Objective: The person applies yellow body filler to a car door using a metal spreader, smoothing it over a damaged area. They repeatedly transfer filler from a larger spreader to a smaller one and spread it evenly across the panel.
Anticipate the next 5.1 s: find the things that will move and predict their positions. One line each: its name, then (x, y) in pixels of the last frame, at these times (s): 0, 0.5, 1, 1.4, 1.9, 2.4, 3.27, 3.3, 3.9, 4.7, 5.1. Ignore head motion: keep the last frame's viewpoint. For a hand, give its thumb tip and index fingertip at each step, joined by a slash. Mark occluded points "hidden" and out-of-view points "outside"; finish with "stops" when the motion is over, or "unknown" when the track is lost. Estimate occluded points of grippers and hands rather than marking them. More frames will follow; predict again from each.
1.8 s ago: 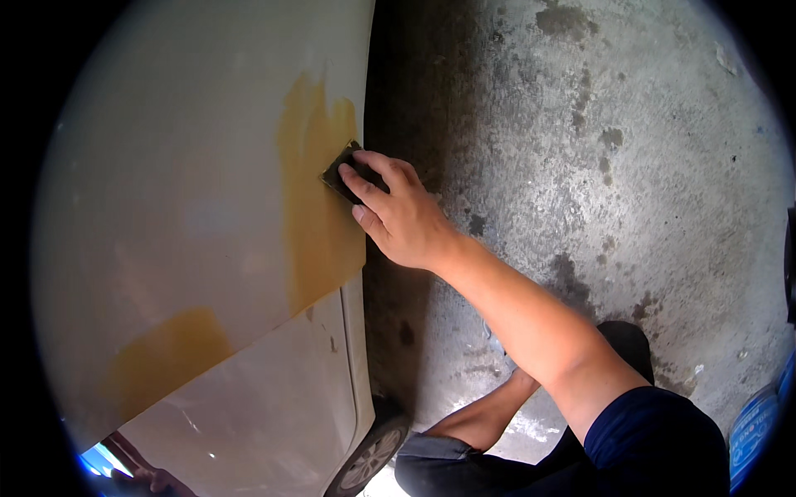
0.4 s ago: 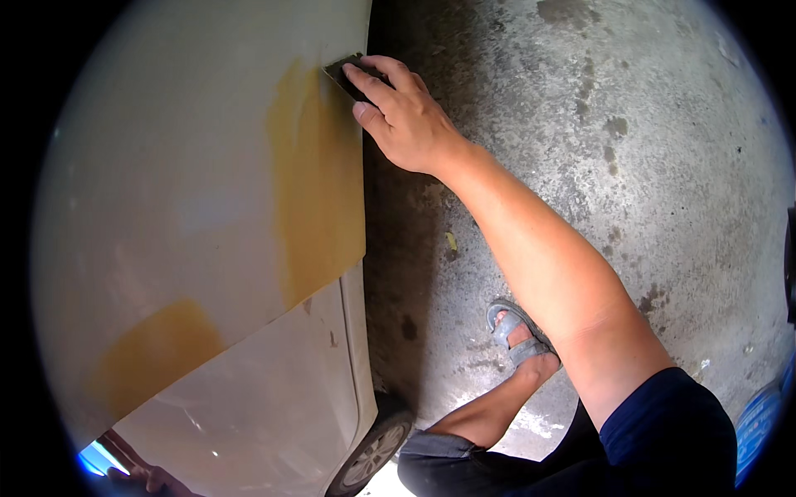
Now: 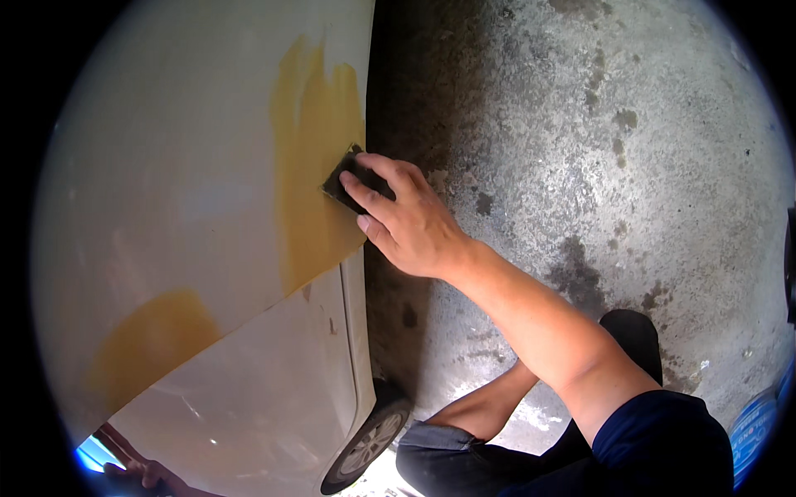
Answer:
small dark spreader: (352, 180) (380, 282) (376, 72) (361, 177) (388, 208) (360, 115) (365, 99) (362, 96) (369, 126) (362, 81) (369, 187)
left hand: (128, 468)/(114, 458) (125, 469)/(108, 453) (118, 470)/(97, 444) (112, 473)/(88, 436) (116, 475)/(90, 432) (122, 482)/(95, 437) (126, 486)/(98, 441) (125, 486)/(98, 441) (129, 492)/(99, 445) (123, 481)/(94, 436) (115, 471)/(87, 426)
right hand: (368, 219)/(350, 181) (393, 312)/(374, 279) (388, 108)/(378, 71) (377, 214)/(360, 179) (396, 242)/(385, 205) (382, 154)/(363, 118) (388, 135)/(375, 97) (384, 137)/(372, 99) (381, 156)/(373, 122) (381, 114)/(371, 81) (379, 217)/(371, 178)

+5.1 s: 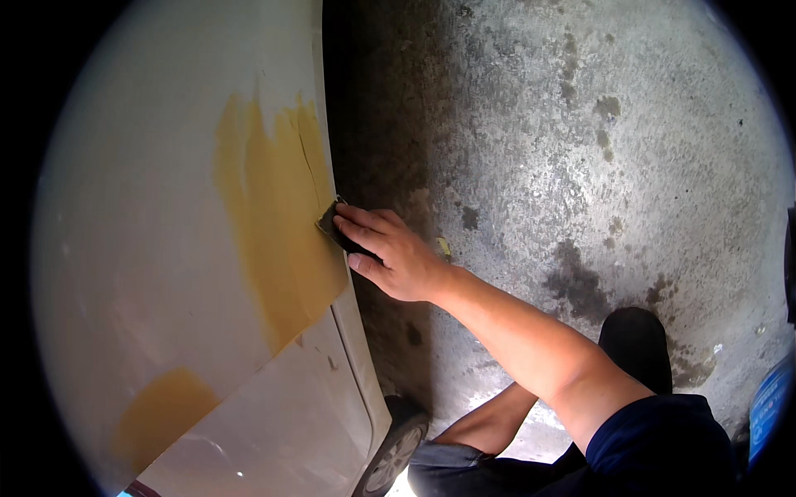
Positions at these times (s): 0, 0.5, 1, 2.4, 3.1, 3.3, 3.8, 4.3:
small dark spreader: (341, 229) (358, 297) (384, 351) (307, 201) (341, 365) (383, 379) (306, 103) (331, 276)
larger steel spreader with yellow filler: hidden hidden (219, 486) (316, 411) (319, 403) stops
right hand: (355, 258)/(341, 219) (369, 325)/(356, 293) (411, 383)/(388, 350) (318, 228)/(309, 193) (370, 396)/(347, 371) (403, 399)/(381, 379) (313, 130)/(312, 98) (341, 305)/(330, 274)

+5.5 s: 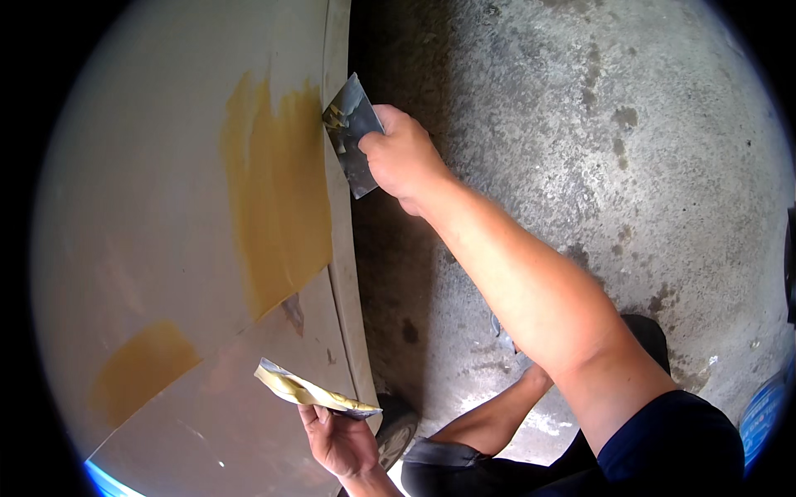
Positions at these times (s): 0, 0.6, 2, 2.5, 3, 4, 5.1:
small dark spreader: (354, 134) (352, 250) (448, 381) outside (451, 337) (455, 396) (348, 243)
larger steel spreader with yellow filler: (316, 390) (322, 397) (324, 402) (401, 412) (356, 387) (393, 376) (311, 422)
left hand: (324, 418)/(299, 384) (330, 423)/(305, 391) (379, 456)/(333, 424) (380, 414)/(368, 381) (350, 412)/(342, 376) (388, 404)/(377, 375) (316, 442)/(298, 420)
right hand: (369, 140)/(356, 124) (368, 256)/(358, 241) (470, 407)/(453, 358) outside (492, 377)/(446, 322) (495, 421)/(458, 382) (347, 266)/(353, 234)

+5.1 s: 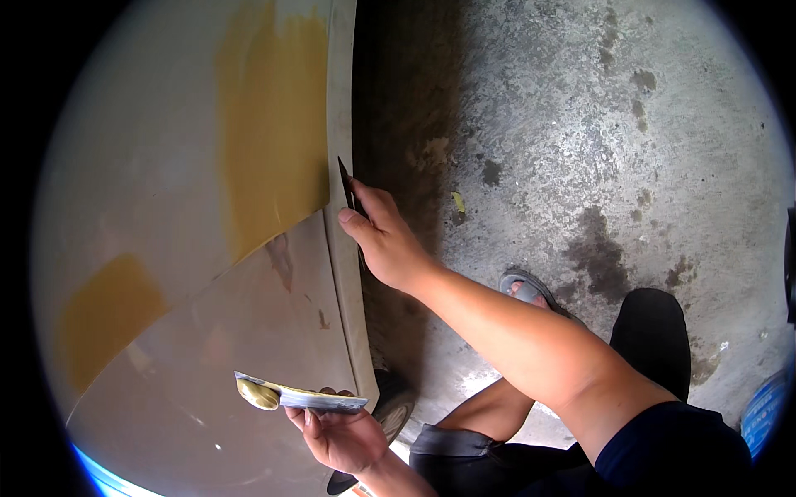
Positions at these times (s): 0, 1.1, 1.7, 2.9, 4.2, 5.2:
small dark spreader: (348, 190) (389, 244) (417, 143) outside (339, 448) (329, 441)
larger steel spreader with yellow filler: (300, 395) (298, 373) (310, 368) outside (432, 491) (392, 464)
left hand: (305, 419)/(285, 393) (298, 401)/(276, 371) (312, 401)/(291, 375) outside (421, 495)/(407, 467) (393, 476)/(375, 446)
right hand: (346, 214)/(354, 183) (418, 270)/(398, 248) (424, 143)/(408, 125) outside (126, 461)/(85, 423) unknown

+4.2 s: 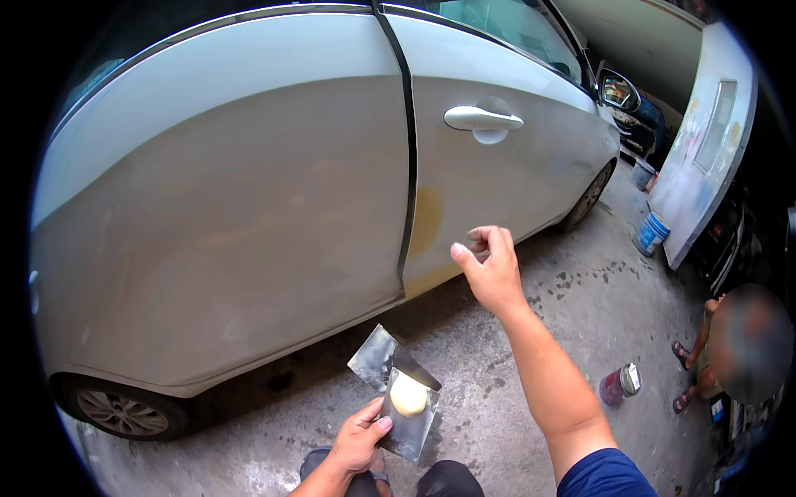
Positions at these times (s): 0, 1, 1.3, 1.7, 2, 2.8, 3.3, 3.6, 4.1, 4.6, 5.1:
small dark spreader: (386, 359) (328, 360) (352, 359) (395, 359) (425, 366) (446, 369) (427, 365) (390, 311) (381, 309) (390, 309) (394, 308)
larger steel spreader with yellow filler: (408, 414) (358, 404) (373, 403) (407, 407) (434, 415) (399, 382) (351, 351) (324, 367) (321, 367) (323, 368) (328, 368)
white front car door: (504, 155) (545, 217) (632, 264) (668, 265) (655, 260) (628, 273) (628, 273) (628, 273) hidden hidden hidden
left hand: (392, 420)/(398, 396) (350, 413)/(348, 390) (363, 414)/(362, 389) (398, 414)/(398, 388) (424, 419)/(425, 399) (394, 392)/(390, 373) (353, 382)/(345, 355) (326, 387)/(311, 363) (324, 387)/(307, 364) (326, 387)/(308, 364) (331, 386)/(313, 362)
right hand: (452, 250)/(468, 238) (591, 197)/(619, 187) (722, 286)/(728, 298) (756, 315)/(755, 322) (704, 339)/(704, 333) (443, 392)/(448, 365) (422, 380)/(425, 364) (386, 333)/(388, 314) (379, 330)/(376, 311) (386, 325)/(384, 305) (390, 325)/(388, 306)

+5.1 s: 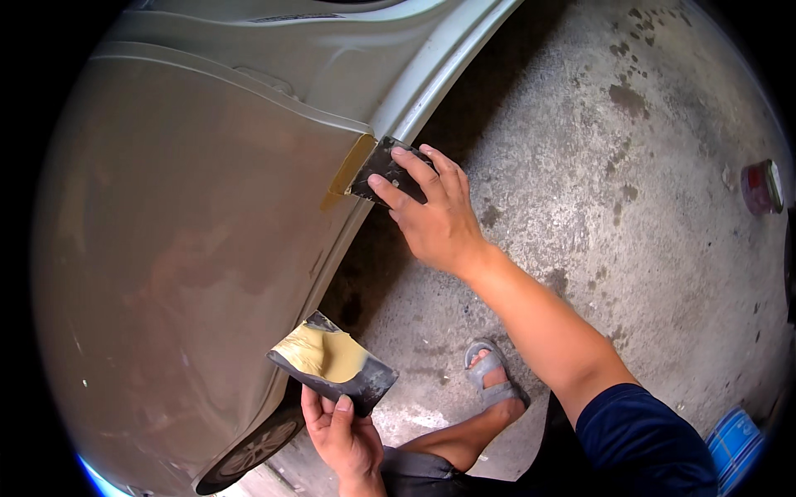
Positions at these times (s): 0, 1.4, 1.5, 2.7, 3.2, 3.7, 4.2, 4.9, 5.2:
small dark spreader: (389, 173) (355, 217) (362, 219) (376, 167) (386, 164) (399, 202) (421, 380) outside hidden
larger steel spreader with yellow filler: (332, 363) (327, 366) (327, 365) (330, 369) (334, 366) (332, 365) (352, 408) outside outside
left hand: (345, 400)/(310, 365) (342, 403)/(307, 368) (341, 403)/(307, 368) (342, 404)/(305, 370) (346, 404)/(309, 367) (346, 401)/(311, 364) (364, 444)/(328, 401) outside outside
right hand: (404, 203)/(372, 181) (377, 247)/(342, 227) (378, 246)/(344, 226) (389, 198)/(362, 182) (391, 192)/(366, 173) (405, 241)/(386, 210) (456, 405)/(430, 381) outside unknown

